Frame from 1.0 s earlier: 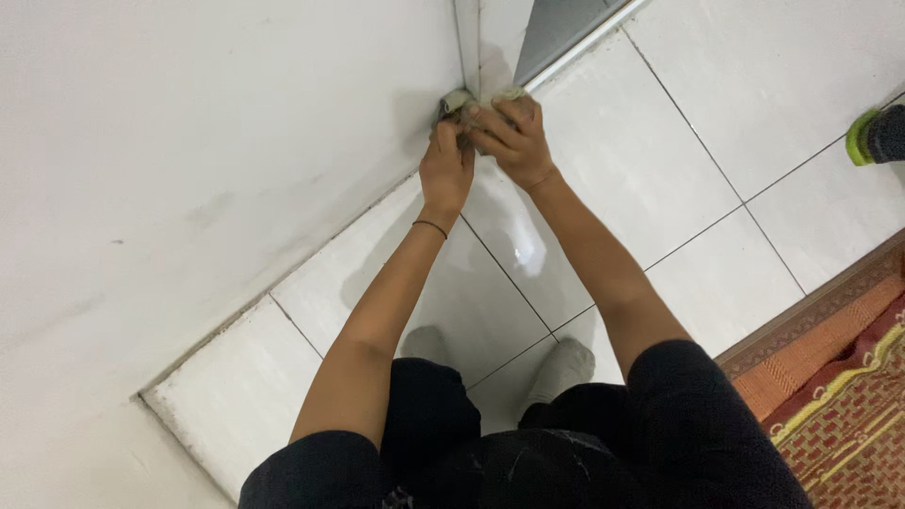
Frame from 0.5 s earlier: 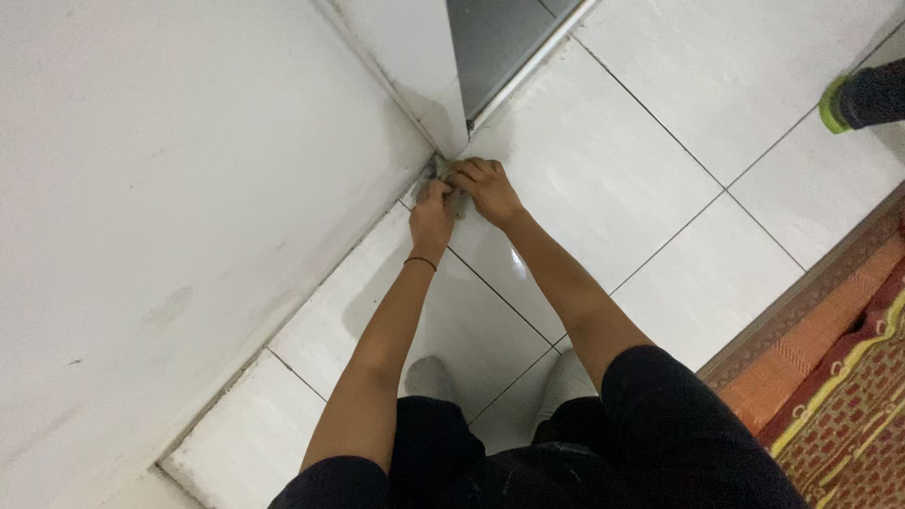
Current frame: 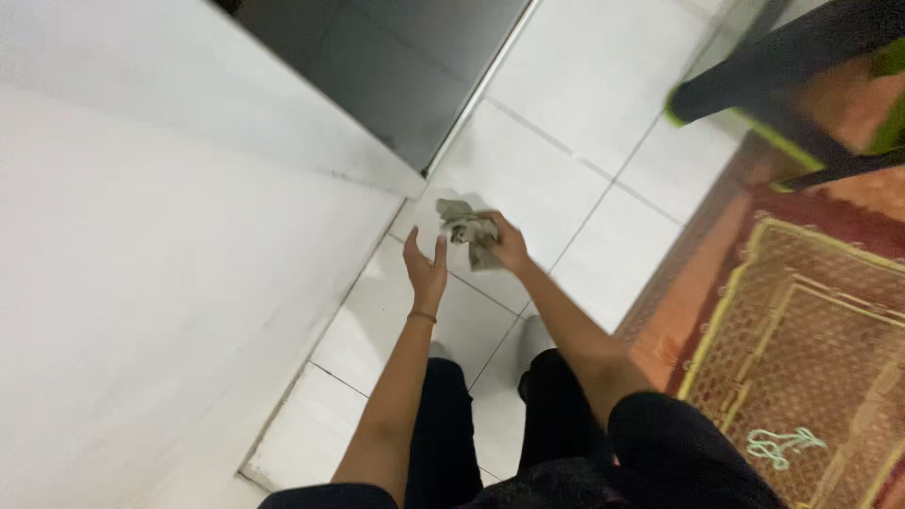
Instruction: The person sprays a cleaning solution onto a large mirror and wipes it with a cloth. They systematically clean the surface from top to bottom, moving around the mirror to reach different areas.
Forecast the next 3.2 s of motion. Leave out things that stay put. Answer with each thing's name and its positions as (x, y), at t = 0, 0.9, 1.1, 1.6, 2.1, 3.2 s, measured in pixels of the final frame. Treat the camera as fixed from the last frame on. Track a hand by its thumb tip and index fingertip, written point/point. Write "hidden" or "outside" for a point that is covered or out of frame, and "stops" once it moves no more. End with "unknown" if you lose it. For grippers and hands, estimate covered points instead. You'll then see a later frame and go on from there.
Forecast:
crumpled pale green cloth: (470, 230) (675, 265) (693, 248) (883, 161) outside outside
left hand: (445, 240)/(416, 227) (695, 362)/(657, 298) (718, 358)/(695, 289) outside outside outside
right hand: (480, 236)/(478, 214) (791, 345)/(810, 264) (840, 333)/(856, 236) outside outside outside

